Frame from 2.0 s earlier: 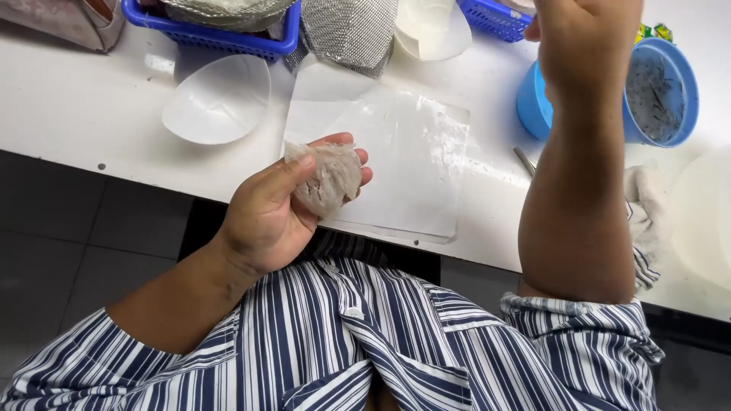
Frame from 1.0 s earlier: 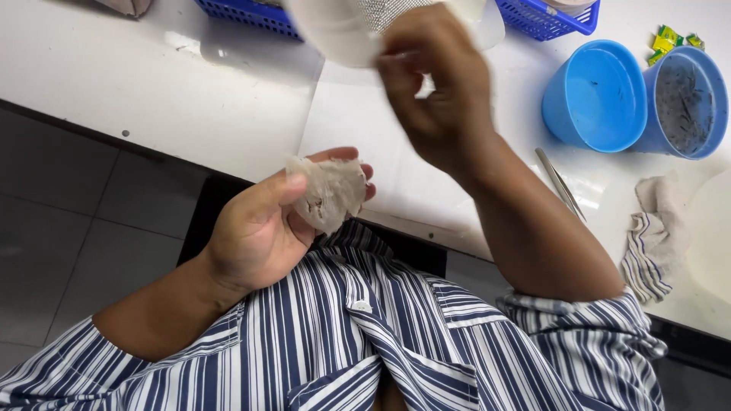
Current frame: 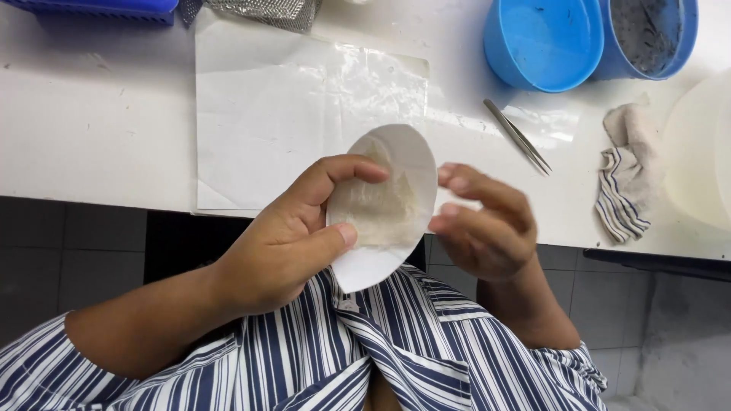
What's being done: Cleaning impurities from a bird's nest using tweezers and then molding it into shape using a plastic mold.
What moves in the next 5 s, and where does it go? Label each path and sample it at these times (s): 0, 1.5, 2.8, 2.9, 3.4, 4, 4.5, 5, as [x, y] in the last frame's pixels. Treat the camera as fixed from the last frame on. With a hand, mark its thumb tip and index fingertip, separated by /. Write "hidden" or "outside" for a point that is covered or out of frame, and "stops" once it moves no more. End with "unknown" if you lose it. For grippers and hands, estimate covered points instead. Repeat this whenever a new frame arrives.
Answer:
pale bird's nest: [379, 203] [376, 234] [372, 224] [371, 225] [370, 223] [370, 212] [366, 196] [373, 205]
white leaf-shaped plastic mold: [383, 208] [376, 227] [377, 214] [378, 215] [376, 213] [375, 206] [370, 201] [376, 202]
metal tweezers: [517, 136] [508, 284] [484, 276] [485, 277] [489, 268] [526, 254] [602, 29] [520, 251]
left hand: [356, 233]/[383, 178] [338, 248]/[394, 196] [339, 242]/[389, 183] [338, 242]/[388, 183] [337, 239]/[387, 180] [336, 234]/[382, 170] [324, 215]/[376, 167] [338, 214]/[389, 167]
right hand: [437, 225]/[445, 212] [447, 258]/[453, 249] [436, 248]/[441, 248] [434, 247]/[442, 249] [438, 244]/[444, 242] [459, 230]/[471, 228] [577, 40]/[571, 49] [445, 228]/[489, 228]

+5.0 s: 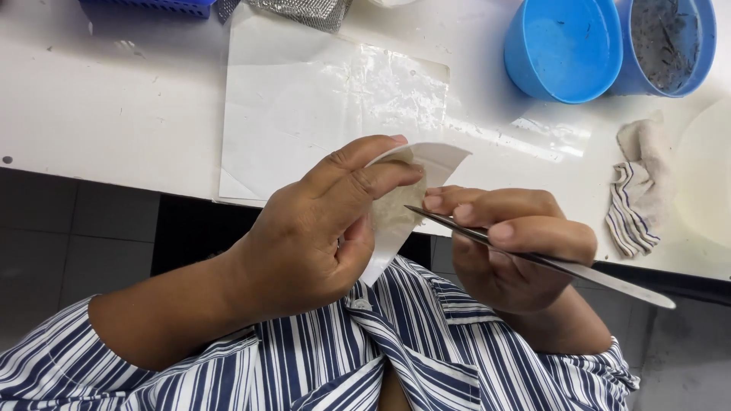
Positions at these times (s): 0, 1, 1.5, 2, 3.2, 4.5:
pale bird's nest: [395, 205] [390, 218] [391, 218] [389, 219] [395, 221] [401, 211]
metal tweezers: [539, 257] [497, 274] [503, 274] [497, 272] [509, 280] [539, 290]
left hand: [359, 213]/[414, 169] [361, 211]/[417, 181] stops
right hand: [464, 232]/[510, 233] [437, 250]/[461, 253] [442, 249]/[473, 254] [438, 248]/[465, 253] [450, 252]/[480, 261] [464, 257]/[516, 272]

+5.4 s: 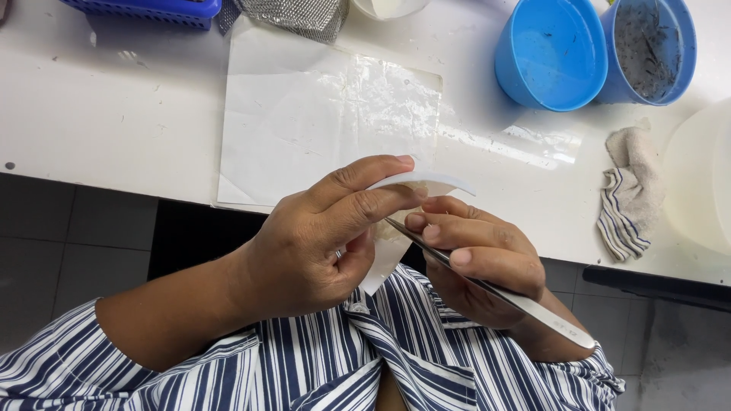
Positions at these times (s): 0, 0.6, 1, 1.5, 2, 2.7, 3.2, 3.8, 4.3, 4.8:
pale bird's nest: [388, 228] [389, 229] [392, 228] [392, 229] [391, 232] [396, 202] [386, 220] [386, 225] [389, 226] [401, 206]
white leaf-shaped plastic mold: [396, 217] [398, 216] [400, 216] [400, 217] [400, 218] [399, 206] [396, 202] [395, 207] [399, 209] [405, 211]
metal tweezers: [490, 282] [491, 281] [491, 281] [490, 283] [491, 288] [600, 58] [482, 267] [478, 271] [480, 284] [607, 231]
left hand: [360, 223]/[416, 194] [364, 223]/[418, 195] [365, 220]/[418, 192] [368, 223]/[421, 195] [370, 224]/[421, 196] [344, 217]/[403, 175] [354, 214]/[416, 179] [357, 219]/[418, 185] [360, 220]/[422, 186] [355, 220]/[414, 179]
right hand: [435, 257]/[463, 264] [437, 255]/[467, 263] [438, 250]/[468, 265] [433, 252]/[464, 268] [434, 259]/[468, 272] [588, 57]/[575, 63] [429, 245]/[465, 257] [432, 248]/[457, 260] [423, 254]/[460, 277] [631, 243]/[687, 273]

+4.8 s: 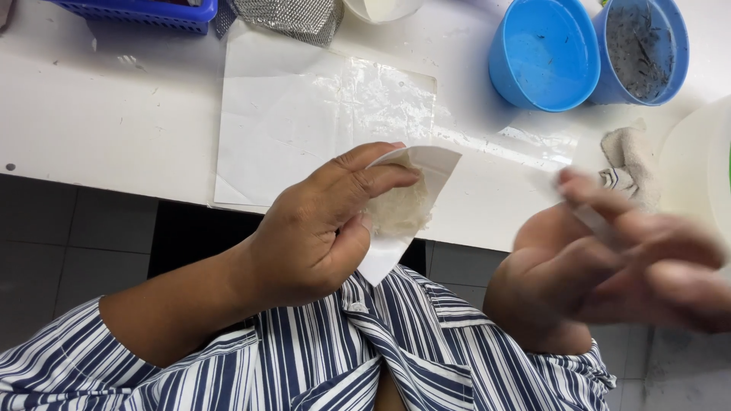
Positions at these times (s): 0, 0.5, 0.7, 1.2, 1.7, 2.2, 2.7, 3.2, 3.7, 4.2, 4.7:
pale bird's nest: [397, 203] [380, 187] [384, 192] [378, 204] [377, 206] [390, 169] [386, 184] [389, 185] [390, 185] [388, 190] [385, 162]
white leaf-shaped plastic mold: [401, 208] [386, 189] [390, 188] [389, 195] [388, 200] [394, 171] [394, 182] [395, 184] [396, 184] [395, 188] [389, 165]
metal tweezers: [600, 226] [640, 108] [527, 231] [477, 244] [471, 243] [638, 76] [484, 246] [476, 249] [482, 246] [482, 244] [605, 50]
left hand: [352, 217]/[410, 177] [366, 204]/[398, 153] [374, 207]/[402, 151] [381, 223]/[411, 158] [384, 226]/[419, 161] [329, 192]/[402, 144] [349, 199]/[414, 158] [351, 200]/[416, 159] [352, 198]/[417, 157] [350, 202]/[417, 159] [366, 185]/[392, 127]
right hand: [623, 238]/[677, 266] [687, 132]/[696, 105] [465, 211]/[509, 214] [421, 225]/[464, 234] [418, 225]/[452, 232] [613, 66]/[621, 65] [430, 224]/[465, 236] [429, 229]/[460, 239] [434, 227]/[468, 236] [437, 226]/[470, 235] [590, 47]/[588, 38]

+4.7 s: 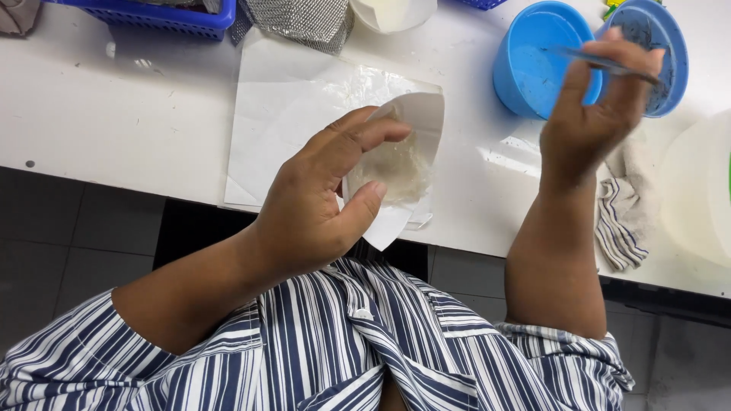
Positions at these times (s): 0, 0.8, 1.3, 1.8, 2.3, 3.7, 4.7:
pale bird's nest: [394, 166] [406, 193] [406, 194] [407, 193] [409, 193] [402, 168] [399, 171]
white leaf-shaped plastic mold: [397, 169] [412, 189] [412, 189] [413, 189] [413, 190] [407, 172] [405, 175]
metal tweezers: [605, 64] [511, 232] [507, 232] [505, 233] [502, 228] [513, 222] [506, 223]
left hand: [375, 188]/[402, 132] [381, 203]/[429, 148] [380, 202]/[429, 150] [380, 205]/[429, 150] [384, 206]/[430, 150] [390, 192]/[417, 128] [389, 195]/[417, 133]
right hand: [590, 61]/[589, 52] [458, 211]/[499, 221] [456, 212]/[495, 223] [456, 212]/[495, 223] [455, 211]/[486, 216] [460, 197]/[498, 205] [453, 192]/[491, 208]

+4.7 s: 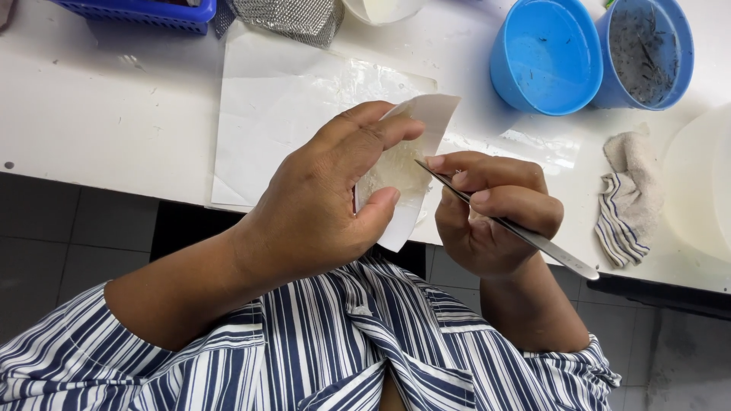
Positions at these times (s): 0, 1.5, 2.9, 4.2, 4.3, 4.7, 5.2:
pale bird's nest: [395, 167] [405, 156] [395, 156] [398, 173] [399, 173] [398, 175] [383, 163]
white leaf-shaped plastic mold: [401, 170] [409, 163] [396, 160] [402, 183] [401, 183] [400, 186] [382, 174]
metal tweezers: [506, 219] [655, 69] [678, 108] [535, 221] [527, 217] [530, 225] [586, 248]
left hand: [385, 191]/[414, 126] [372, 180]/[405, 148] [379, 183]/[375, 149] [376, 196]/[393, 132] [375, 195]/[394, 132] [372, 198]/[391, 135] [364, 189]/[378, 89]
right hand: [451, 188]/[490, 204] [637, 67]/[638, 58] [652, 86]/[678, 86] [483, 192]/[526, 202] [474, 192]/[514, 198] [478, 199]/[520, 207] [522, 209]/[582, 222]

